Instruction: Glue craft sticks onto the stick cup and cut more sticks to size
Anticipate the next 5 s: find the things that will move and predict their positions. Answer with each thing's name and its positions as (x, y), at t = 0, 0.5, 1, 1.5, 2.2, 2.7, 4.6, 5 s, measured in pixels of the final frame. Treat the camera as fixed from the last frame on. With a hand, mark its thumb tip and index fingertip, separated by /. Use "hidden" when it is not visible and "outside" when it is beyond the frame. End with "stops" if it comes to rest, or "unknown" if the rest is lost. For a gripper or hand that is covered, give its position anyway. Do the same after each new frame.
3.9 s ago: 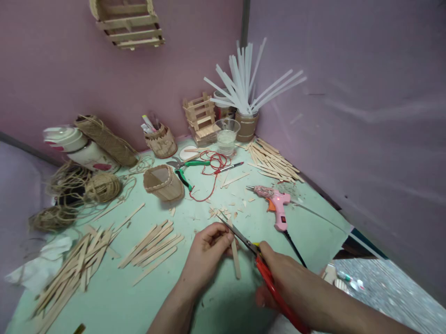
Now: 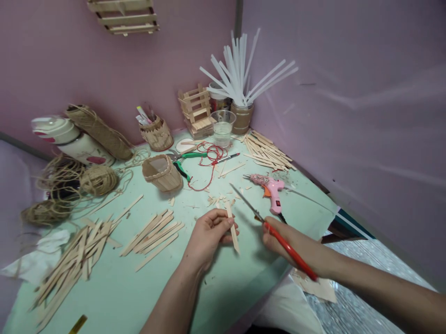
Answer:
red and yellow handled scissors: (266, 225) (259, 239) (260, 241) (255, 237) (254, 236) (265, 204) hidden (268, 244)
wooden craft stick: (233, 229) (237, 234) (240, 240) (237, 240) (235, 238) (229, 227) hidden hidden
left hand: (239, 217)/(233, 219) (240, 218)/(235, 220) (243, 221)/(238, 224) (240, 222)/(237, 228) (238, 224)/(235, 228) (235, 219)/(230, 216) (239, 209)/(238, 211) (238, 213)/(240, 218)
right hand: (257, 235)/(272, 240) (249, 255)/(264, 255) (251, 259)/(266, 260) (245, 248)/(260, 262) (243, 248)/(268, 257) (261, 199)/(255, 215) unknown

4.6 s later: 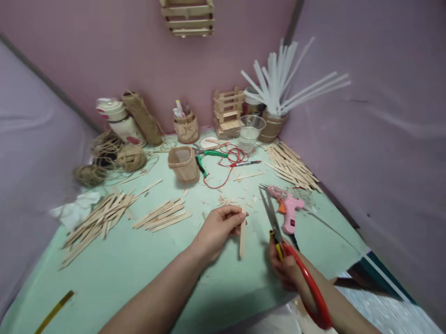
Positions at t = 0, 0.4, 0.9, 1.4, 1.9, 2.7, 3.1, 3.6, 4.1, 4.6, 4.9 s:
red and yellow handled scissors: hidden (274, 260) (266, 253) (267, 253) (265, 251) (262, 242) (263, 246) (264, 247) (287, 239) (291, 207) (276, 212)
wooden craft stick: (242, 237) (246, 243) (246, 245) (248, 248) (247, 250) (243, 248) (243, 250) (245, 251) (243, 220) (254, 226) (252, 251)
left hand: (250, 214)/(248, 217) (249, 219)/(249, 224) (247, 220)/(246, 226) (249, 222)/(247, 229) (252, 223)/(247, 230) (248, 226)/(243, 235) (248, 227)/(243, 234) (248, 229)/(244, 236) (240, 211)/(235, 215) (254, 228)/(245, 226) (260, 234)/(255, 237)

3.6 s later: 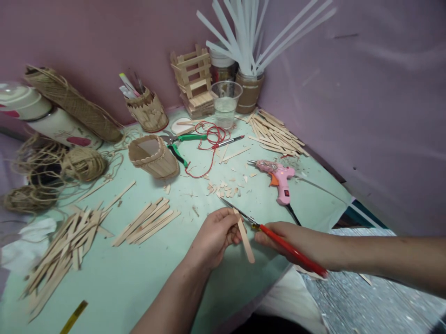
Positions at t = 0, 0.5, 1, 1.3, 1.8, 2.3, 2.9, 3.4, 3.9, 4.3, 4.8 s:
red and yellow handled scissors: (263, 229) (286, 215) (285, 181) (270, 191) (275, 231) (271, 233) (269, 233) (265, 231) (266, 232) (267, 228) (281, 218)
wooden craft stick: (245, 239) (236, 207) (250, 211) (252, 238) (244, 228) (246, 231) (245, 236) (244, 234) (246, 237) (239, 234) (212, 217)
left hand: (243, 215)/(241, 223) (231, 200)/(227, 204) (251, 214)/(240, 213) (258, 219)/(252, 222) (246, 208)/(240, 209) (249, 210)/(242, 213) (248, 212)/(243, 218) (240, 215)/(240, 219) (244, 220)/(243, 224) (238, 215)/(238, 218) (221, 215)/(219, 202)
right hand: (250, 238)/(273, 247) (266, 230)/(280, 236) (259, 193)/(274, 192) (254, 209)/(266, 206) (265, 253)/(279, 248) (261, 254)/(275, 247) (255, 242)/(272, 252) (250, 246)/(269, 252) (251, 246)/(279, 249) (258, 243)/(287, 246) (273, 225)/(265, 229)

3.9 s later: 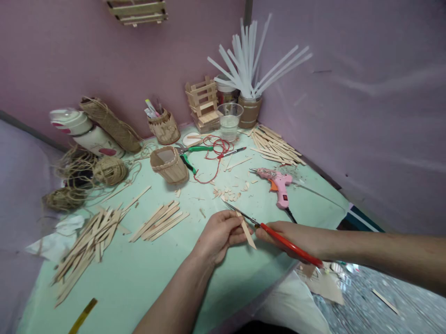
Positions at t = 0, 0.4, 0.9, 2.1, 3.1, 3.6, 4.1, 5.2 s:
red and yellow handled scissors: (264, 227) (264, 223) (276, 214) (283, 220) (281, 228) (281, 232) (262, 227) (262, 234)
wooden craft stick: (247, 233) (241, 231) (217, 214) hidden hidden hidden hidden hidden
wooden craft stick: hidden hidden hidden hidden (226, 201) (243, 218) (243, 227) (244, 235)
left hand: (245, 218)/(244, 222) (240, 214)/(240, 217) (225, 212)/(223, 202) (171, 228)/(177, 230) (234, 186)/(229, 190) (247, 208)/(239, 202) (243, 210)/(239, 208) (244, 210)/(242, 214)
right hand: (251, 238)/(276, 243) (257, 236)/(282, 240) (268, 218)/(263, 226) (262, 219)/(274, 232) unknown

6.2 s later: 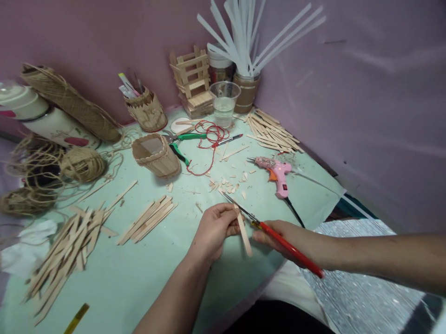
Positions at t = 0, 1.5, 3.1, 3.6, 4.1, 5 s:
red and yellow handled scissors: (263, 226) (263, 223) hidden hidden (345, 205) (266, 219)
wooden craft stick: (245, 235) (246, 233) hidden hidden (305, 204) (241, 249)
left hand: (244, 208)/(241, 214) (244, 208)/(240, 213) (294, 130)/(290, 133) (294, 130)/(287, 134) (258, 132)/(255, 141) (251, 240)/(254, 241)

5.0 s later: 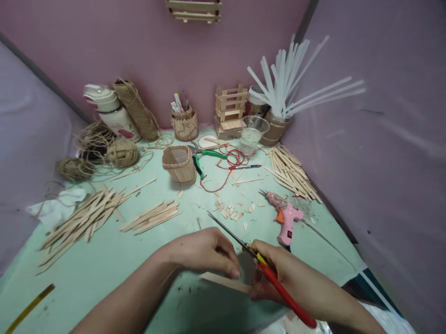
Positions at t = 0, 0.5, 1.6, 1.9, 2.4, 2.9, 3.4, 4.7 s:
red and yellow handled scissors: (261, 262) (260, 229) (249, 251) (250, 251) (248, 250) (248, 248) (248, 246) (282, 246)
wooden craft stick: (226, 282) (225, 234) (227, 242) (228, 242) (228, 247) (229, 246) (230, 247) (171, 205)
left hand: (240, 277)/(242, 280) (232, 216)/(232, 228) (232, 216)/(232, 230) (234, 217)/(233, 230) (234, 223)/(234, 238) (233, 226)/(232, 235) (234, 228)/(232, 236) (175, 201)/(176, 192)
right hand: (251, 291)/(258, 276) (249, 238)/(256, 248) (236, 275)/(251, 269) (236, 272)/(250, 272) (234, 254)/(254, 269) (235, 255)/(255, 270) (232, 251)/(252, 267) (271, 242)/(264, 260)

